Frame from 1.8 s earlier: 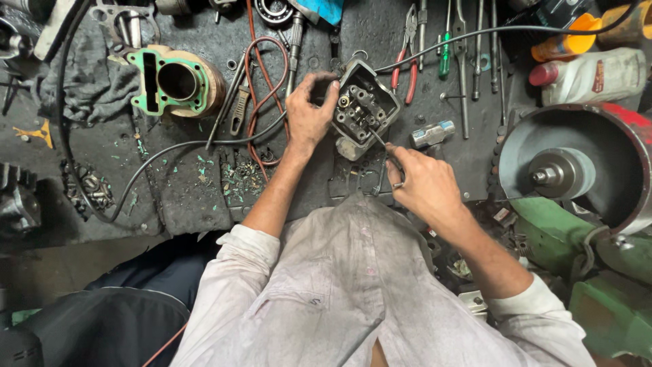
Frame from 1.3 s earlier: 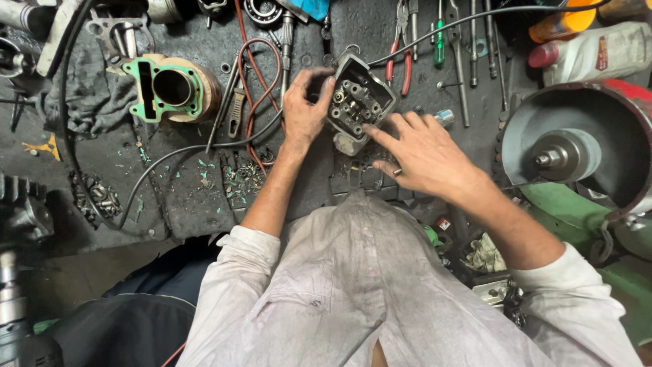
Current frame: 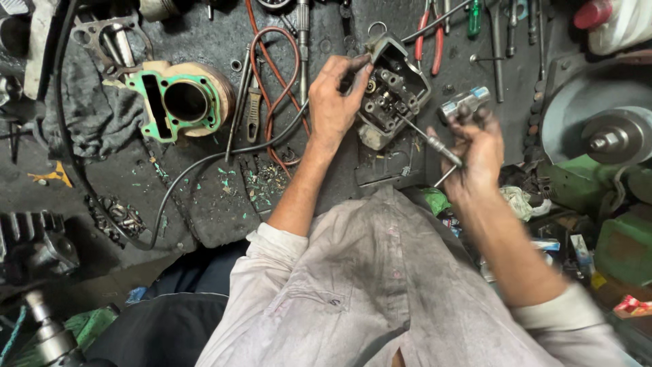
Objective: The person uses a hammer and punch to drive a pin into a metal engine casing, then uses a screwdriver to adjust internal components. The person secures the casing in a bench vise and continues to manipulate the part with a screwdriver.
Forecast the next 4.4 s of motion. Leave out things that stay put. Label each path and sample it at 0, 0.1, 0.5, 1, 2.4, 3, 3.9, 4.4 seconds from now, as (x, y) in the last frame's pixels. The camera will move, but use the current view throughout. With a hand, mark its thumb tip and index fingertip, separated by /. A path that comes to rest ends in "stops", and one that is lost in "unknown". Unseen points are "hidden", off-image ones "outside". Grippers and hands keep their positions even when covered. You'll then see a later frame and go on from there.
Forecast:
metal engine cylinder head: (390, 94) (391, 93) (392, 95) (392, 99) (381, 93) stops
T-handle steel tool: (435, 144) (434, 145) (415, 133) (413, 130) (421, 141) (393, 174) (385, 174) (420, 142)
left hand: (369, 69)/(364, 58) (369, 71)/(364, 59) (368, 75)/(364, 61) (366, 80)/(360, 67) (350, 67)/(345, 57) (347, 68)/(342, 59) (354, 71)/(349, 62) (350, 63)/(346, 54)
right hand: (442, 137)/(452, 113) (455, 135)/(473, 113) (413, 175)/(394, 178) (416, 163)/(418, 156) (436, 121)/(464, 99) (407, 178)/(386, 170) (406, 178)/(390, 173) (439, 123)/(459, 108)

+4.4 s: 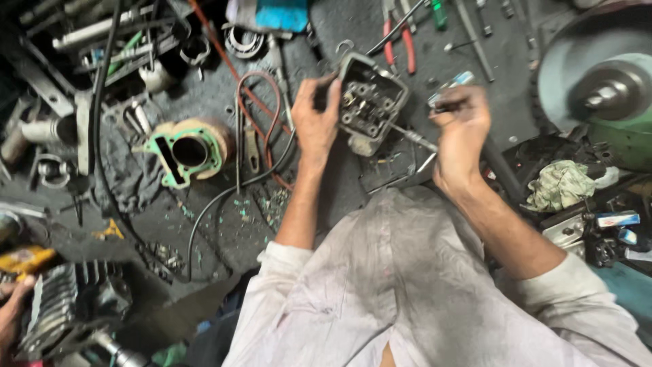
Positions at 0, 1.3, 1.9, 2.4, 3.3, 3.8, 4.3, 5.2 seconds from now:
metal engine cylinder head: (370, 101) (366, 99) (346, 90) (332, 96) (334, 133) stops
T-handle steel tool: (417, 139) (487, 99) (516, 57) (505, 72) stops
thin steel engine valve: (459, 46) (459, 46) (459, 46) (472, 41) (362, 134) (365, 144) (360, 142) (353, 140)
left hand: (336, 81)/(331, 75) (384, 141)/(355, 93) (368, 133)/(343, 68) (326, 102)/(304, 76) (346, 157)/(328, 143) (355, 155)/(332, 144) (349, 157)/(339, 147) (348, 159)/(324, 153)
right hand: (435, 116)/(450, 97) (518, 130)/(508, 152) (448, 90)/(463, 64) (450, 29)/(457, 31) (346, 126)/(356, 118) (356, 138)/(356, 133) (359, 148)/(349, 135) (376, 149)/(372, 121)

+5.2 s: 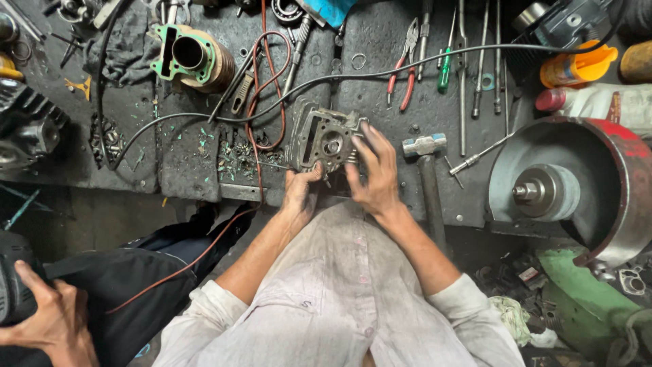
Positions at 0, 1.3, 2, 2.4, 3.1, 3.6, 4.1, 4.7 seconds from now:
thin steel engine valve: (333, 147) (333, 148) (330, 148) (330, 146) (332, 150) (331, 148) (531, 140) (339, 144)
left hand: (322, 166)/(307, 152) (319, 166)/(321, 155) (322, 168)/(316, 153) (325, 165)/(317, 153) (325, 168)/(315, 157) (325, 166)/(321, 155) (322, 170)/(312, 157) (323, 166)/(318, 156)
right hand: (346, 164)/(355, 136) (340, 172)/(350, 132) (336, 160)/(335, 144) (335, 157)/(334, 149) (335, 158)/(346, 150) (336, 160)/(336, 148) (574, 154)/(640, 119) (338, 147)/(349, 151)

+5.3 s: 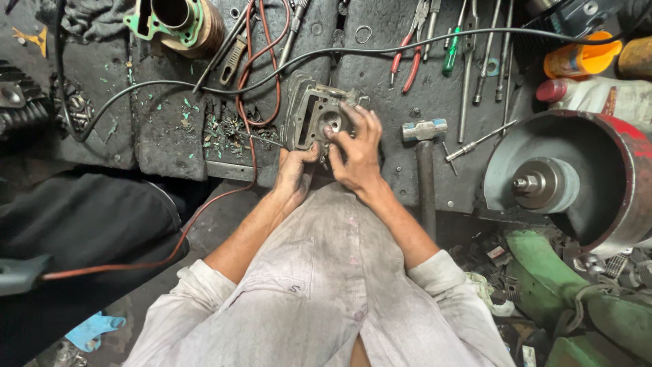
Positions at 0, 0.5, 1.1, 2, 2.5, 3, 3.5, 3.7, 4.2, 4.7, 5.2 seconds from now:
metal engine cylinder head: (322, 118) (324, 119) (324, 117) (323, 119) (318, 109) (374, 116) (351, 86) (341, 104) stops
thin steel engine valve: (329, 128) (331, 128) (332, 127) (328, 123) (326, 105) (343, 94) (361, 83) (342, 107) (345, 113) (348, 116) (408, 102)
left hand: (317, 150)/(304, 136) (318, 147)/(301, 138) (319, 145)/(305, 134) (290, 192)/(278, 176) (306, 150)/(311, 64) (329, 100)/(333, 78) (341, 132)/(337, 45) (315, 144)/(335, 70) (329, 131)/(321, 125) (326, 120)/(322, 108) (327, 118)/(330, 106)
right hand: (333, 145)/(332, 134) (330, 152)/(330, 131) (331, 150)/(331, 127) (349, 152)/(358, 122) (340, 143)/(350, 112) (430, 100)/(415, 105) (376, 103)/(388, 89) (351, 130)/(367, 116) (355, 126)/(365, 110) (346, 126)/(348, 113) (339, 120)/(344, 98)

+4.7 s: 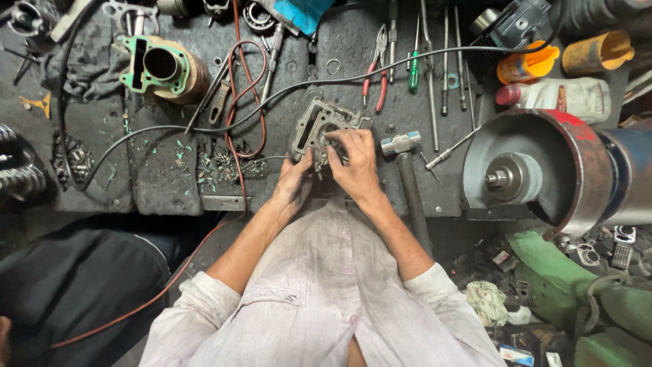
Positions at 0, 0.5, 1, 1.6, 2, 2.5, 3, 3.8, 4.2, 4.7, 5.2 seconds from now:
thin steel engine valve: (331, 140) (383, 121) (452, 95) (334, 133) (331, 136) (330, 142) (328, 142) (329, 141) (327, 142) (538, 126) hidden
right hand: (330, 149)/(331, 137) (323, 145)/(324, 124) (435, 102)/(461, 97) (332, 134)/(341, 132) (324, 148)/(332, 141) (327, 152)/(329, 138) (328, 151)/(332, 135) (328, 151)/(332, 138) (327, 152)/(330, 141) (562, 125)/(576, 91) (329, 113)/(334, 88)

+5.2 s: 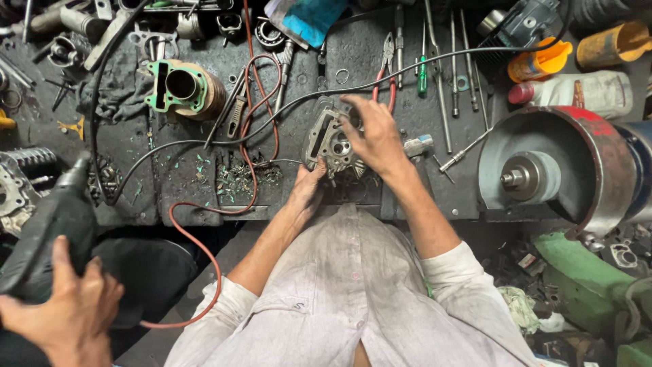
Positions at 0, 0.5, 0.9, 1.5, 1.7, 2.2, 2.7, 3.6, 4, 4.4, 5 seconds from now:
metal engine cylinder head: (337, 142) (336, 140) (342, 137) (367, 122) (371, 117) (352, 151) (316, 240) (228, 323) (158, 354) (84, 315) (25, 300)
left hand: (324, 154)/(322, 145) (323, 153)/(324, 146) (327, 148)/(324, 141) (349, 149)/(346, 144) (352, 145)/(353, 133) (335, 166)/(316, 149) (307, 262)/(297, 246) (227, 346)/(223, 329) outside/(168, 355) (82, 342)/(92, 325) (11, 319)/(25, 299)
right hand: (340, 121)/(344, 97) (327, 156)/(335, 121) (367, 141)/(371, 124) (390, 114)/(400, 87) (401, 90)/(402, 84) (380, 144)/(381, 137) (343, 229)/(338, 224) (234, 294)/(228, 296) (164, 339)/(155, 335) (104, 308)/(84, 288) (48, 317)/(40, 282)

